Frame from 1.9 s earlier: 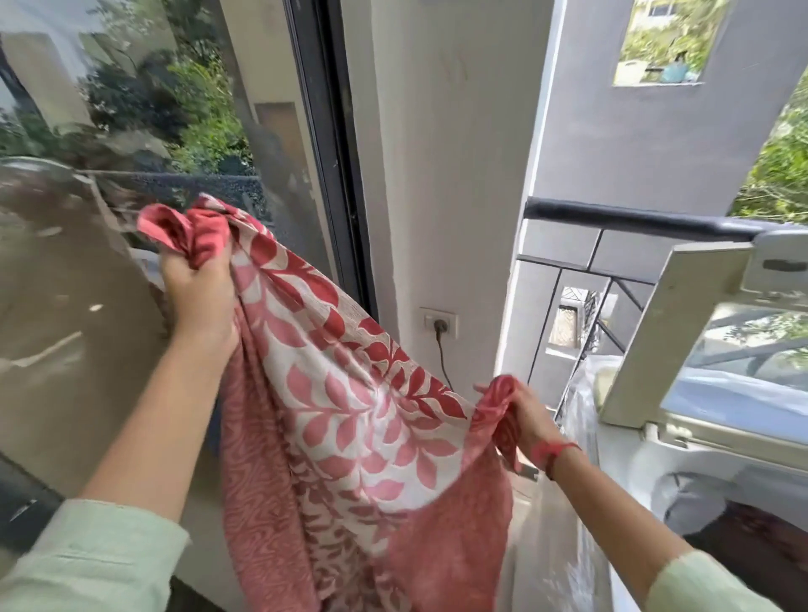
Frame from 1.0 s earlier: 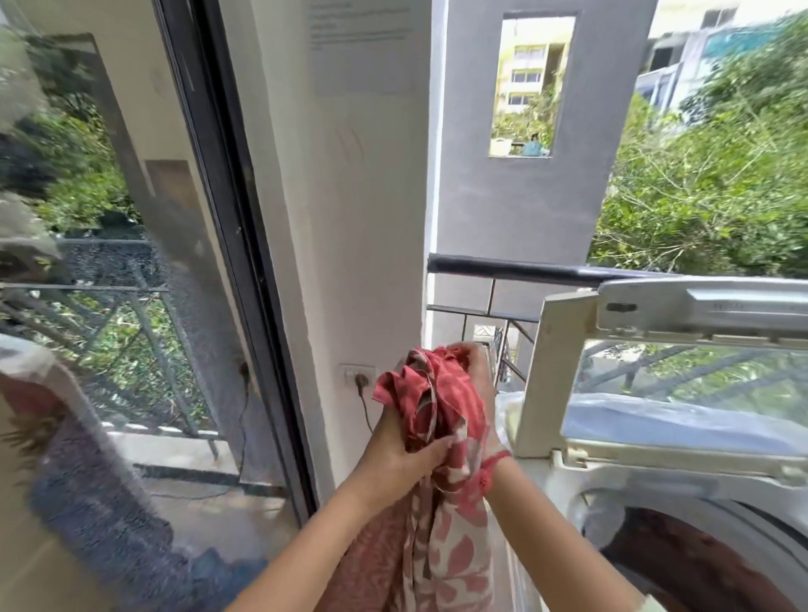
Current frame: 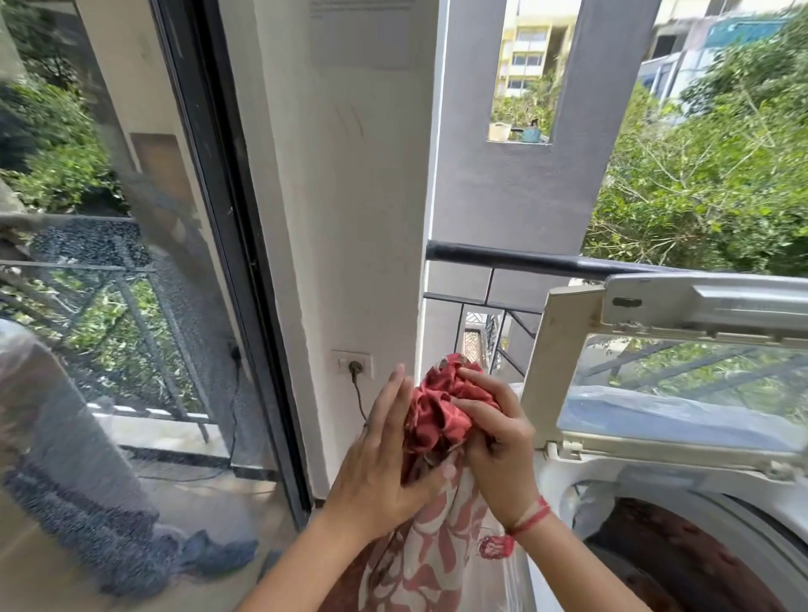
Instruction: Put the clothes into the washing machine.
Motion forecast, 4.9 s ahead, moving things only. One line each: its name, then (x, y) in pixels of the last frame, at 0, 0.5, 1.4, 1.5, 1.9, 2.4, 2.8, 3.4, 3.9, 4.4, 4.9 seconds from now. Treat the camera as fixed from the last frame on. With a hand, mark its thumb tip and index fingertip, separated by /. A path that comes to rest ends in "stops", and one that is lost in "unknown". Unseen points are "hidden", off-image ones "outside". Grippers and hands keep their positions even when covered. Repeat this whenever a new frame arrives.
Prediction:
red and white leaf-patterned curtain: (432, 492) (672, 447) (491, 568) (487, 570) (566, 517) (624, 593) (488, 589) (733, 535) (574, 581) (525, 604) (648, 553)
left hand: (459, 468)/(411, 373) (679, 467)/(676, 402) outside/(461, 532) outside/(462, 520) (522, 504)/(539, 472) (634, 558)/(606, 478) outside/(453, 542) (716, 502)/(711, 472) outside/(485, 500) (456, 586)/(470, 560) (697, 593)/(676, 539)
right hand: (461, 410)/(445, 393) (759, 438)/(734, 417) (517, 592)/(496, 503) (519, 580)/(496, 519) (628, 544)/(610, 497) outside/(694, 564) (500, 589)/(490, 527) outside (586, 591)/(559, 497) (553, 559)/(537, 539) outside/(773, 559)

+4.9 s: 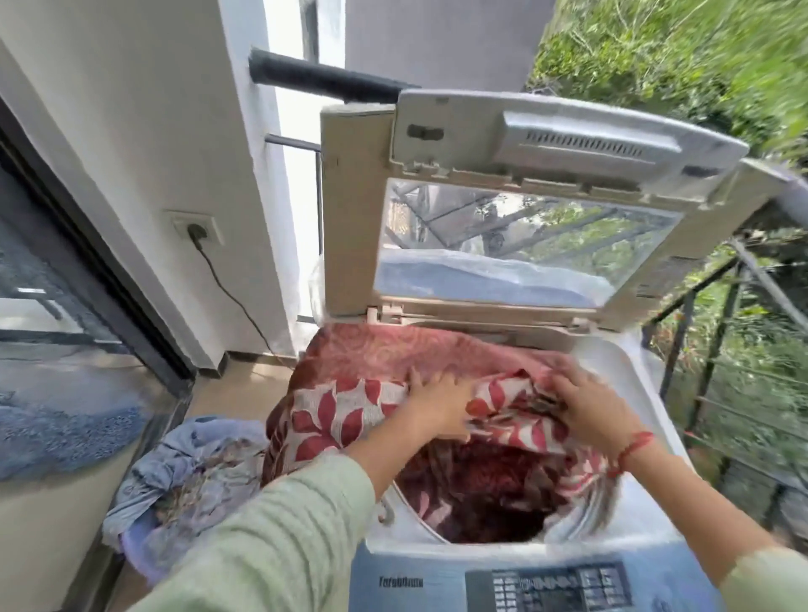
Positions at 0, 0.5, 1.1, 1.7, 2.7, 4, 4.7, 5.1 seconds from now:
red and white leaf-patterned curtain: (429, 404) (370, 424) (368, 400) (465, 462) (458, 432) stops
blue-grey garment: (164, 469) (164, 469) (164, 469) (164, 469) (164, 469) (154, 465) (29, 377) outside
left hand: (462, 432)/(464, 389) (265, 508)/(261, 409) (310, 412)/(315, 379) (476, 502)/(452, 490) (39, 572)/(30, 549) (112, 512)/(116, 512) outside outside
right hand: (562, 430)/(543, 399) (286, 450)/(283, 356) (453, 394)/(446, 386) (539, 519)/(509, 486) (198, 491)/(183, 466) (178, 475)/(172, 467) (12, 406)/(55, 414) (1, 310)/(60, 231)

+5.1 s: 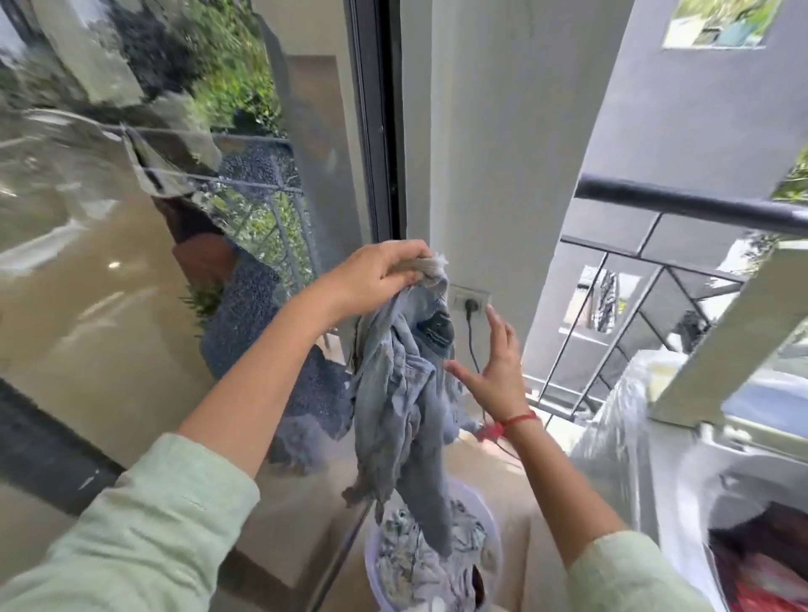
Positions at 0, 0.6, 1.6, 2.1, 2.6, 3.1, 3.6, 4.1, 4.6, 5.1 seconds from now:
blue-grey garment: (404, 391) (420, 386) outside outside outside outside outside outside outside outside
left hand: (417, 275)/(433, 273) (352, 207)/(362, 206) outside outside (697, 534)/(673, 467) outside outside/(780, 606) outside outside/(747, 576) outside
right hand: (442, 361)/(482, 311) (467, 342)/(482, 326) unknown

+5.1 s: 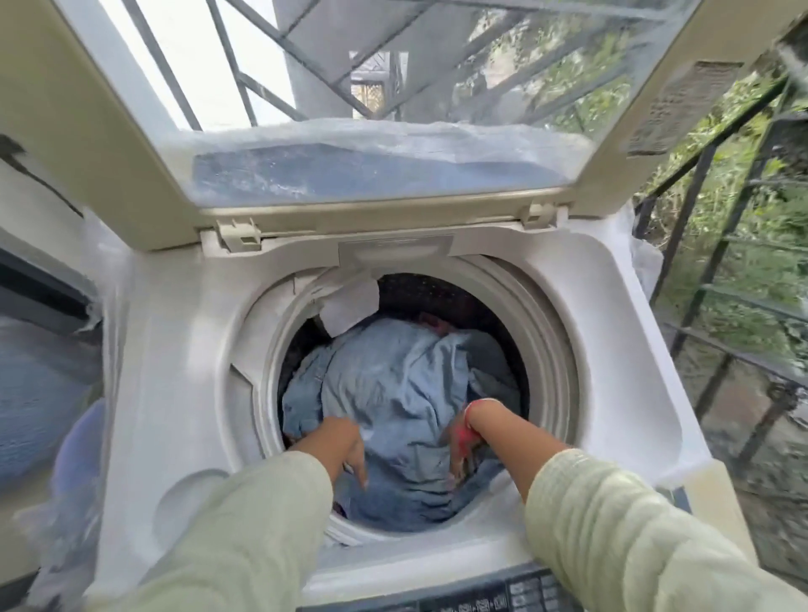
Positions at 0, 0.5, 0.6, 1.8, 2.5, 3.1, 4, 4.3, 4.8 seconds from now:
blue-grey garment: (398, 410) (281, 552) (281, 552) hidden hidden hidden hidden hidden hidden
light grey garment: (133, 472) (133, 472) (133, 472) (133, 472) (121, 465) (132, 475) (95, 464) (85, 470) (112, 489)
left hand: (364, 473)/(346, 434) outside outside (106, 561)/(116, 524) (79, 516)/(83, 516) (95, 526)/(96, 512) (79, 517)/(84, 521) (71, 505)/(86, 493) (92, 517)/(100, 488)
right hand: (455, 467)/(457, 442) (285, 482)/(314, 344) (134, 557)/(144, 400) (166, 502)/(184, 461) (164, 479)/(161, 482) (161, 469)/(174, 437) (84, 425)/(79, 443) (42, 505)/(62, 512) (56, 591)/(59, 561)

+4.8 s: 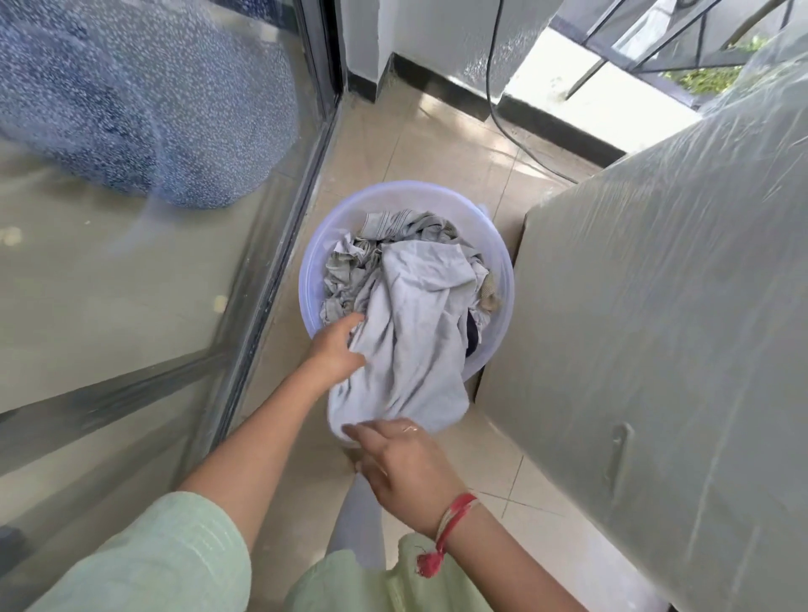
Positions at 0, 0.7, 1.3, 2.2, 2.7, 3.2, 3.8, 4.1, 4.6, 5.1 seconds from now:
light grey garment: (410, 334) (387, 301) (391, 316) (372, 311) (385, 309) (382, 302) (368, 309) (366, 327) (379, 303) (354, 313)
white towel: hidden hidden (475, 287) (475, 287) (475, 287) (469, 296) (463, 303) (455, 308) (445, 283) (451, 276)
lavender plastic laundry tub: (407, 284) (407, 284) (407, 284) (407, 284) (407, 284) (407, 284) (407, 284) (394, 294) (400, 279) (366, 303)
left hand: (356, 349)/(358, 314) (333, 297)/(350, 273) (388, 315)/(404, 288) (370, 338)/(376, 319) (363, 313)/(368, 297) (397, 332)/(431, 297) (420, 339)/(406, 312) (422, 336)/(413, 310) (418, 324)/(404, 304) (415, 318)/(393, 269)
right hand: (373, 449)/(360, 405) (365, 345)/(384, 296) (430, 358)/(439, 320) (454, 270)/(454, 267) (443, 351)/(464, 315) (468, 320)/(479, 295) (481, 318)/(482, 304) (481, 313)/(475, 299) (464, 289)/(458, 292) (477, 263)/(476, 278)

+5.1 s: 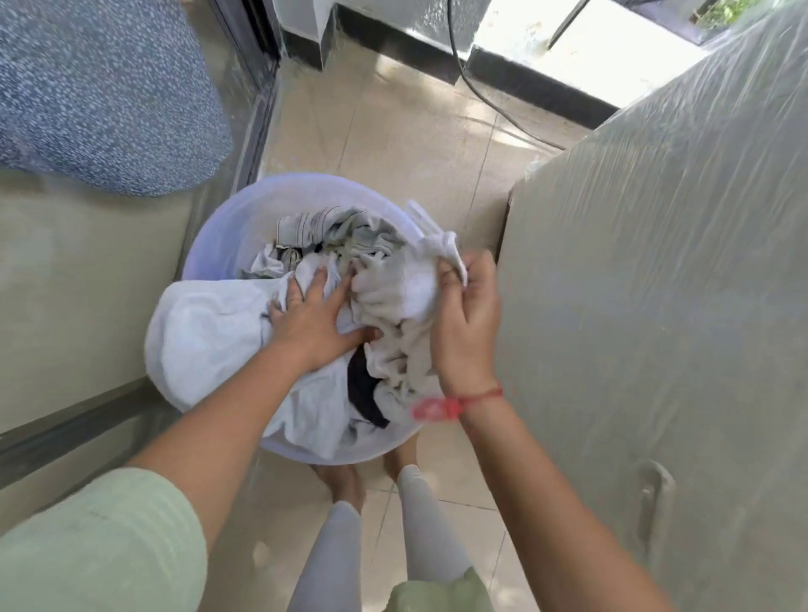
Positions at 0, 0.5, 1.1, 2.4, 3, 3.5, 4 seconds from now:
light grey garment: (265, 347) (351, 361) (400, 355) stops
white towel: (407, 280) (448, 292) (444, 307) (417, 259) (422, 309) (452, 322) (425, 333)
beige woven cloth: (401, 265) (401, 265) (401, 265) (401, 265) (401, 265) (389, 220) (386, 214)
lavender plastic laundry tub: (316, 315) (395, 293) (400, 298) (400, 298) (392, 316) (401, 313) (404, 313)
left hand: (380, 329)/(350, 269) (438, 308)/(422, 232) (406, 336)/(409, 331) (270, 342)/(251, 257) (347, 197)/(355, 193) (326, 207)/(329, 203) (326, 211)/(340, 201)
right hand: (444, 258)/(444, 279) (455, 303)/(460, 320) (450, 277)/(453, 284) (423, 270)/(419, 265) (432, 322)/(441, 358) (454, 345)/(430, 363) (435, 219)/(434, 215)

